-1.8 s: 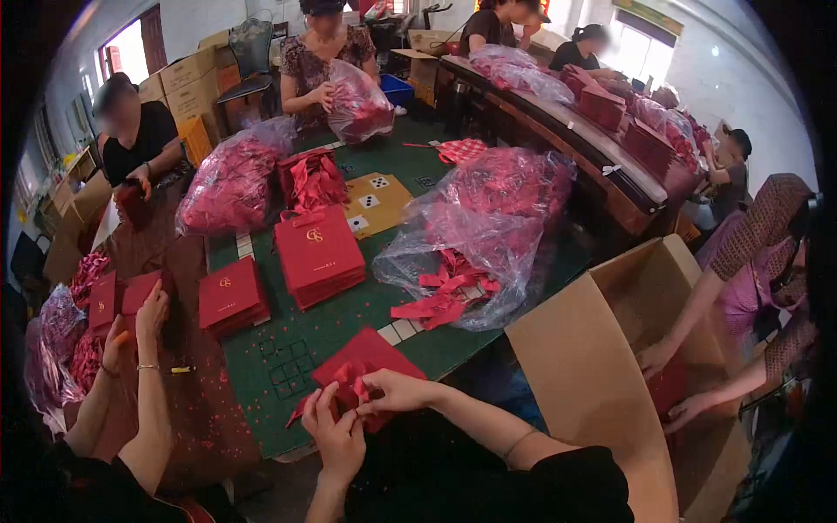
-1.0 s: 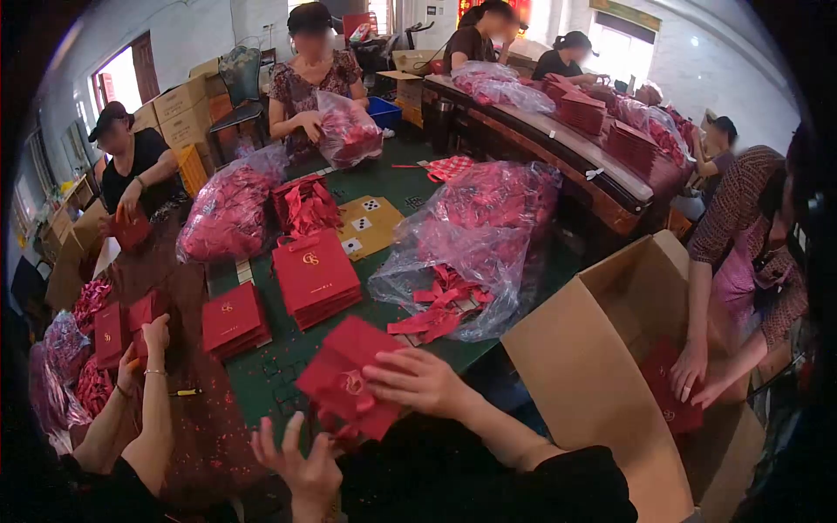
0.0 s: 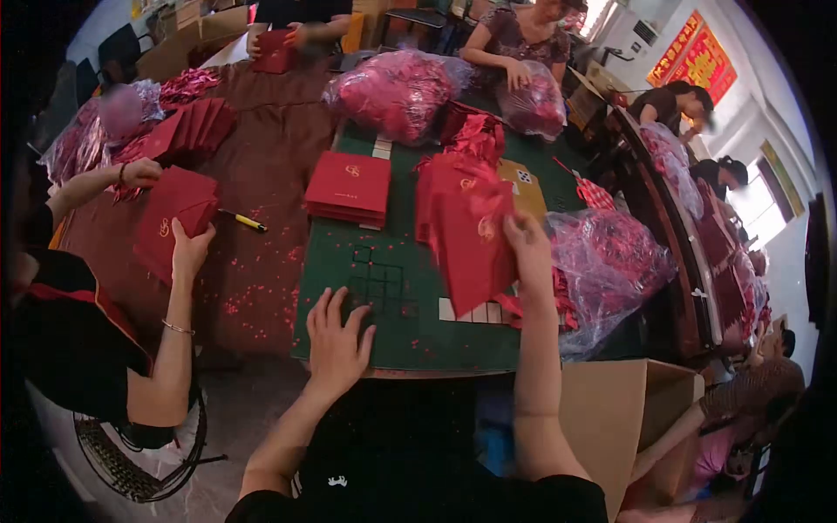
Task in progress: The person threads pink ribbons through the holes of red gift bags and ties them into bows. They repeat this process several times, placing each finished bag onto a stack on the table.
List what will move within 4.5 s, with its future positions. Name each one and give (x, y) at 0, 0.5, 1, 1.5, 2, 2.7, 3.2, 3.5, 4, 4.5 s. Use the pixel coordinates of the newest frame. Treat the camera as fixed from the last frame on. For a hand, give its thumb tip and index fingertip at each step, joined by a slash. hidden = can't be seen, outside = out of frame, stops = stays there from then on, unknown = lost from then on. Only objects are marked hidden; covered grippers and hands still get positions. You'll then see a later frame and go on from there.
red gift bag with pink bow: (476, 243) (473, 188) stops
red gift bag with gold logo: (349, 180) (349, 180) (349, 180) (349, 180) (350, 174) (354, 186) (360, 205) (386, 319) (386, 331) (403, 349)
left hand: (368, 328)/(363, 309) (369, 329)/(362, 311) (370, 333)/(363, 312) (352, 235)/(341, 195) (351, 203)/(352, 179) (349, 242)/(336, 202) (297, 222)/(281, 186) (389, 305)/(393, 274) (397, 320)/(384, 278) (385, 311)/(385, 308)
right hand: (506, 219)/(504, 213) (495, 183)/(503, 185) (469, 196)/(488, 180) (578, 172)/(623, 186) (586, 165)/(605, 162) (356, 233)/(358, 187) (390, 253)/(364, 219) (405, 363)/(398, 336) (544, 312)/(546, 305) (546, 258)/(545, 256)

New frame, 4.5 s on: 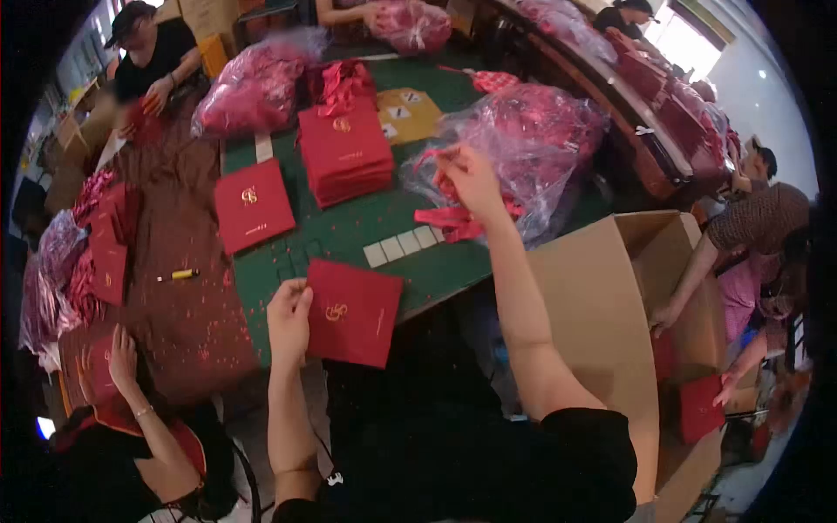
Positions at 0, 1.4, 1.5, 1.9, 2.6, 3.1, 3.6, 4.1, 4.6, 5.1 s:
red gift bag with gold logo: (351, 312) (347, 296) (346, 294) (348, 293) (346, 292) (346, 290) (351, 292) (361, 288) (398, 286) (399, 288)
pink ribbon: (443, 177) (333, 270) (324, 276) (401, 296) (365, 295) (340, 294) (350, 283) (360, 272) (369, 262) (359, 269)
left hand: (308, 288)/(309, 284) (315, 295)/(306, 276) (318, 293)/(307, 273) (315, 292)/(306, 276) (315, 292)/(309, 279) (314, 294)/(307, 283) (314, 296)/(306, 281) (319, 293)/(314, 280) (352, 286)/(354, 272) (350, 294)/(350, 287)
right hand: (439, 161)/(438, 159) (335, 273)/(333, 264) (332, 280)/(325, 265) (337, 301)/(316, 288) (331, 291)/(332, 284) (322, 294)/(325, 287) (321, 288)/(323, 288) (320, 287)/(326, 280) (358, 266)/(364, 267) (356, 276)/(362, 272)

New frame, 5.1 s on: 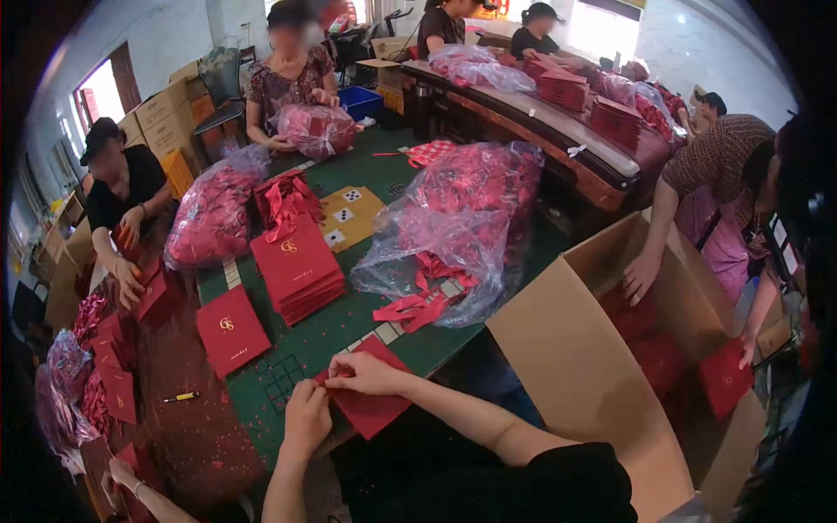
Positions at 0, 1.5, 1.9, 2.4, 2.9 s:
pink ribbon: (330, 377) (355, 405) (336, 385) stops
left hand: (328, 398)/(326, 393) (339, 407)/(319, 378) (336, 408)/(324, 394) (336, 415)/(330, 404) (341, 421)/(334, 410)
right hand: (328, 384)/(334, 378) (391, 432)/(386, 444) (363, 388)/(359, 398) (354, 396)/(358, 393) (356, 407)/(359, 404)

